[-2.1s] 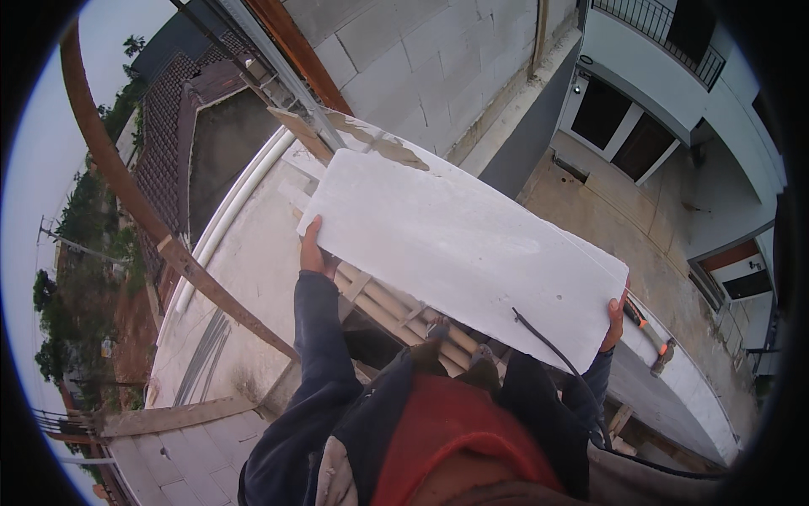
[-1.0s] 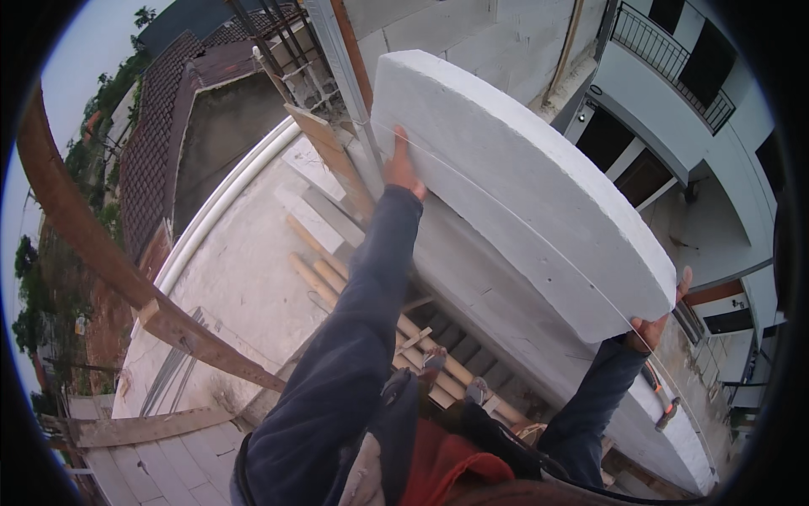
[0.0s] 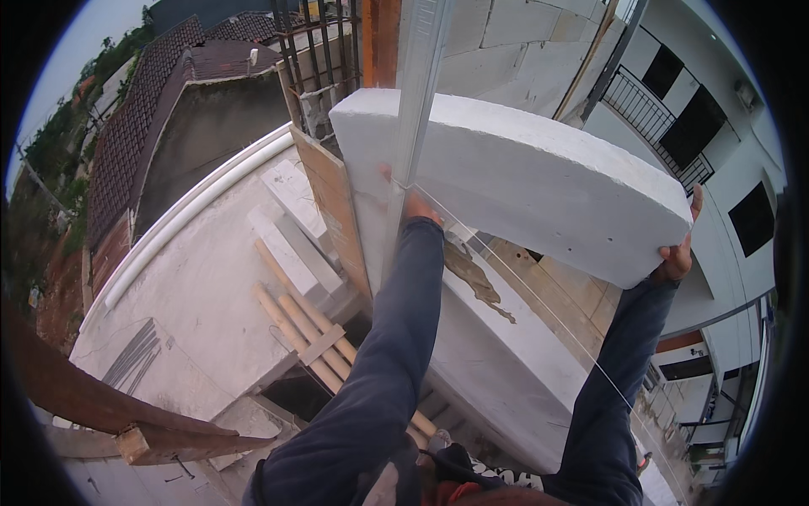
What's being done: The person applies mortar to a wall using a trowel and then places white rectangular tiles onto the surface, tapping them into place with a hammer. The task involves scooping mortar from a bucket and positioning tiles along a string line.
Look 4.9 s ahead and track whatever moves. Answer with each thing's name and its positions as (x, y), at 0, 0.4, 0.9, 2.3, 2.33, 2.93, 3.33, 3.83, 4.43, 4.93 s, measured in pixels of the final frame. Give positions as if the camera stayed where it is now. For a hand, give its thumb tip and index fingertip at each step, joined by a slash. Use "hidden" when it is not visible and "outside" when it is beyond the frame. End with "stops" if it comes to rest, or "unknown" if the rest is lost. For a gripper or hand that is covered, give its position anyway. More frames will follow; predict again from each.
white rectangular block: (525, 183) (520, 208) (512, 259) (485, 253) (477, 250) (467, 265) (446, 244) (468, 243) (474, 239) (474, 239)
orange and black hammer: (642, 464) (642, 464) (642, 464) (642, 464) (642, 464) (642, 464) (642, 464) (642, 464) (642, 464) (630, 443)
left hand: (387, 172)/(397, 170) (490, 192)/(437, 178) (482, 298)/(451, 260) (334, 117)/(298, 120) (328, 116)/(294, 120) (319, 104)/(302, 113) (308, 127)/(295, 124) (481, 358)/(498, 337) (569, 373)/(572, 357) (458, 394)/(455, 386)
right hand: (668, 245)/(690, 187) (656, 282)/(694, 220) (575, 359)/(627, 307) (560, 348)/(605, 321) (555, 349)/(601, 319) (508, 364)/(525, 323) (511, 346)/(577, 294) (517, 335)/(582, 289) (594, 432)/(610, 413) (630, 435)/(625, 433)

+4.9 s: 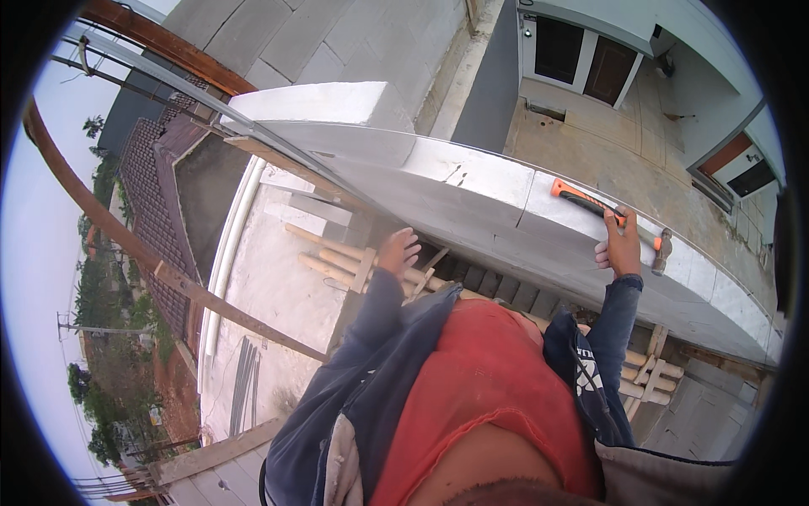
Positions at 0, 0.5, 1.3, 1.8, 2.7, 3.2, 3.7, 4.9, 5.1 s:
orange and black hammer: (613, 218) (606, 270) (509, 193) (454, 203) (360, 101) (349, 90) (238, 87) (459, 213) (418, 201)
left hand: (404, 230)/(410, 227) (337, 226)/(338, 227) (304, 109)/(285, 130) (305, 112)/(285, 132) (309, 106)/(286, 131) (313, 106)/(289, 131) (324, 100)/(295, 125) (299, 110)/(284, 125) (298, 110)/(284, 123)
right hand: (610, 208)/(614, 212) (611, 252)/(619, 251) (501, 184)/(512, 188) (437, 207)/(453, 201) (398, 120)/(387, 83) (378, 109)/(372, 77) (255, 83)/(245, 69) (466, 209)/(461, 214) (420, 205)/(417, 211)

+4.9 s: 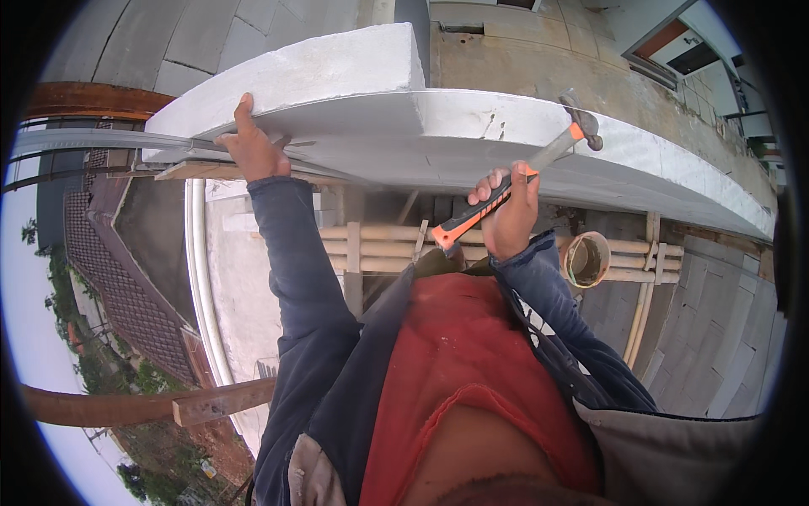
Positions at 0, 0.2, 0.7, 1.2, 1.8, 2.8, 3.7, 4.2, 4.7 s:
orange and black hammer: (525, 175) (473, 173) (470, 175) (482, 177) (487, 167) (489, 180) (666, 228) outside (410, 37)
left hand: (250, 99)/(227, 130) (248, 99)/(225, 127) (254, 99)/(229, 140) (260, 96)/(234, 140) (274, 83)/(239, 130) (257, 90)/(227, 142) (249, 130)/(250, 102) (258, 125)/(251, 103) (260, 127)/(250, 100)
right hand: (525, 167)/(517, 173) (471, 176)/(464, 183) (467, 172)/(459, 181) (491, 163)/(482, 171) (494, 149)/(486, 161) (492, 163)/(485, 170) (686, 219)/(681, 215) (531, 52)/(526, 35) (448, 64)/(428, 23)

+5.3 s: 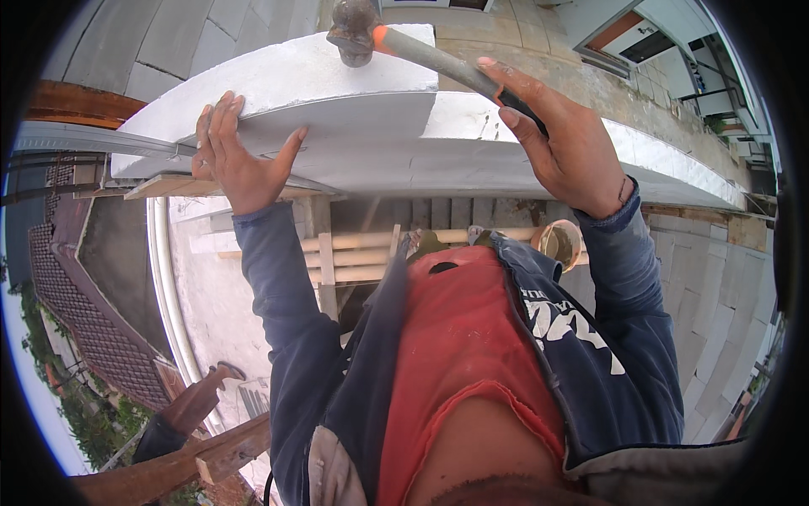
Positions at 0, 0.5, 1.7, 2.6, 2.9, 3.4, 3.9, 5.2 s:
orange and black hammer: (455, 71) (574, 167) (605, 142) (612, 143) (626, 149) (699, 183) (692, 174) (691, 174)
left hand: (300, 129)/(244, 98) (317, 155)/(260, 140) (449, 260)/(441, 266) (530, 122)/(515, 94) (512, 114)/(498, 89) (484, 111)/(469, 87) (618, 156)/(605, 125) (533, 232)/(525, 229)
right hand: (510, 118)/(492, 67) (585, 185)/(593, 168) (609, 148)/(618, 136) (602, 147)/(615, 140) (614, 153)/(626, 144) (690, 183)/(699, 181) (684, 176)/(694, 165) (526, 268)/(520, 272)

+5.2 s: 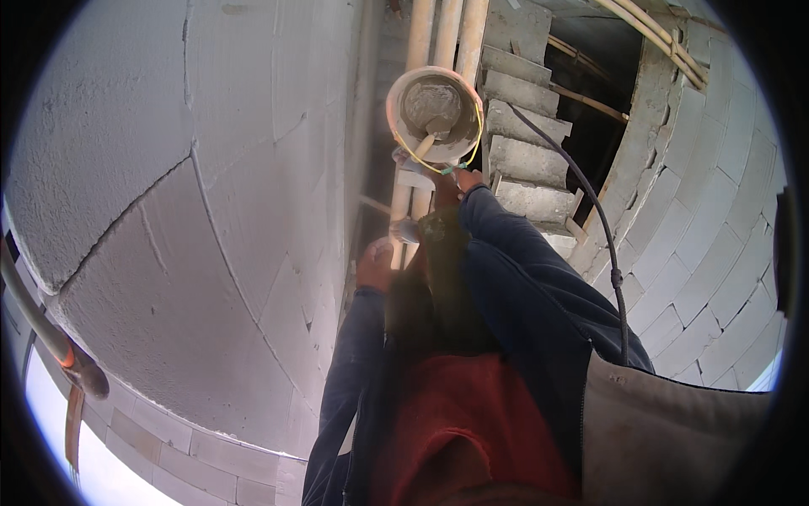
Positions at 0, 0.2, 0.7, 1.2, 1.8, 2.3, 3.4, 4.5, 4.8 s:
mortar bucket with yellow handle: (434, 115) (432, 116) (419, 249) (363, 304) (366, 383) (363, 436) (375, 480) (394, 439) (387, 450)
wooden-handled trowel: (430, 138) (430, 138) (430, 138) (444, 167) (427, 195) (379, 207) (423, 272) (250, 335) (231, 302)
left hand: (387, 245)/(384, 239) (381, 263)/(377, 258) (372, 233)/(376, 215) (392, 305)/(382, 301) (389, 382)/(398, 381) (377, 429)/(390, 424) (373, 470)/(385, 464) (416, 436)/(426, 426) (407, 448)/(419, 439)
right hand: (456, 164)/(461, 168) (452, 142)/(450, 144) (474, 225)/(476, 219) (350, 288)/(356, 266) (408, 314)/(391, 303) (357, 380)/(348, 367) (399, 429)/(403, 419) (288, 464)/(281, 462) (282, 458)/(271, 461)

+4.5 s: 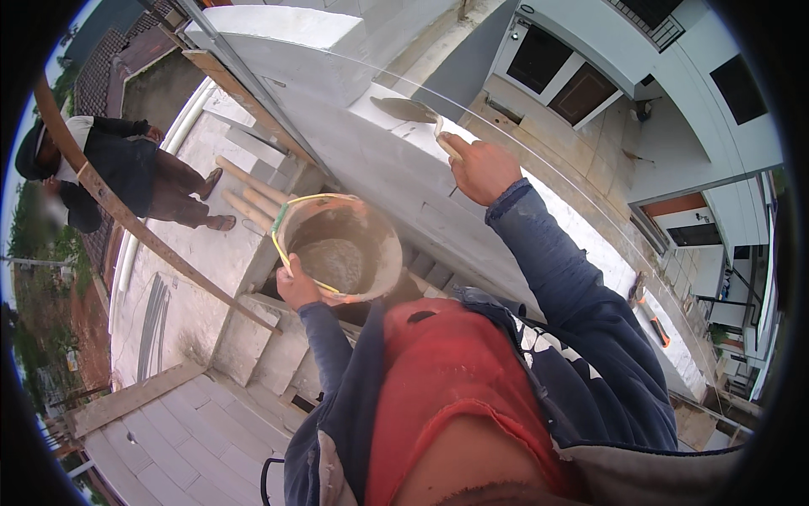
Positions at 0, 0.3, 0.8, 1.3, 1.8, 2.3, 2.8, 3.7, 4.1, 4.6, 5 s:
mortar bucket with yellow handle: (339, 249) (338, 239) (388, 228) (422, 239) (372, 244) (348, 263) (413, 240) (394, 237) (360, 263) (378, 261) (433, 246)
wooden-handled trowel: (432, 123) (486, 154) (473, 213) (417, 282) (459, 231) (550, 207) (444, 252) (466, 255) (579, 236) (557, 231) (438, 272)
left hand: (290, 254)/(297, 271) (284, 240)/(290, 260) (315, 210)/(316, 231) (376, 208)/(367, 230) (300, 246)/(308, 264) (288, 261)/(294, 283) (342, 223)/(340, 241) (321, 232)/(325, 255) (302, 257)/(304, 279) (311, 254)/(315, 282) (377, 219)/(370, 243)
right hand: (458, 162)/(449, 139) (505, 209)/(500, 181) (504, 258)/(499, 231) (438, 295)/(428, 275) (506, 258)/(486, 242) (558, 258)/(561, 233) (478, 285)/(468, 268) (514, 276)/(493, 265) (587, 282)/(589, 257) (558, 284)/(564, 260) (469, 301)/(462, 284)

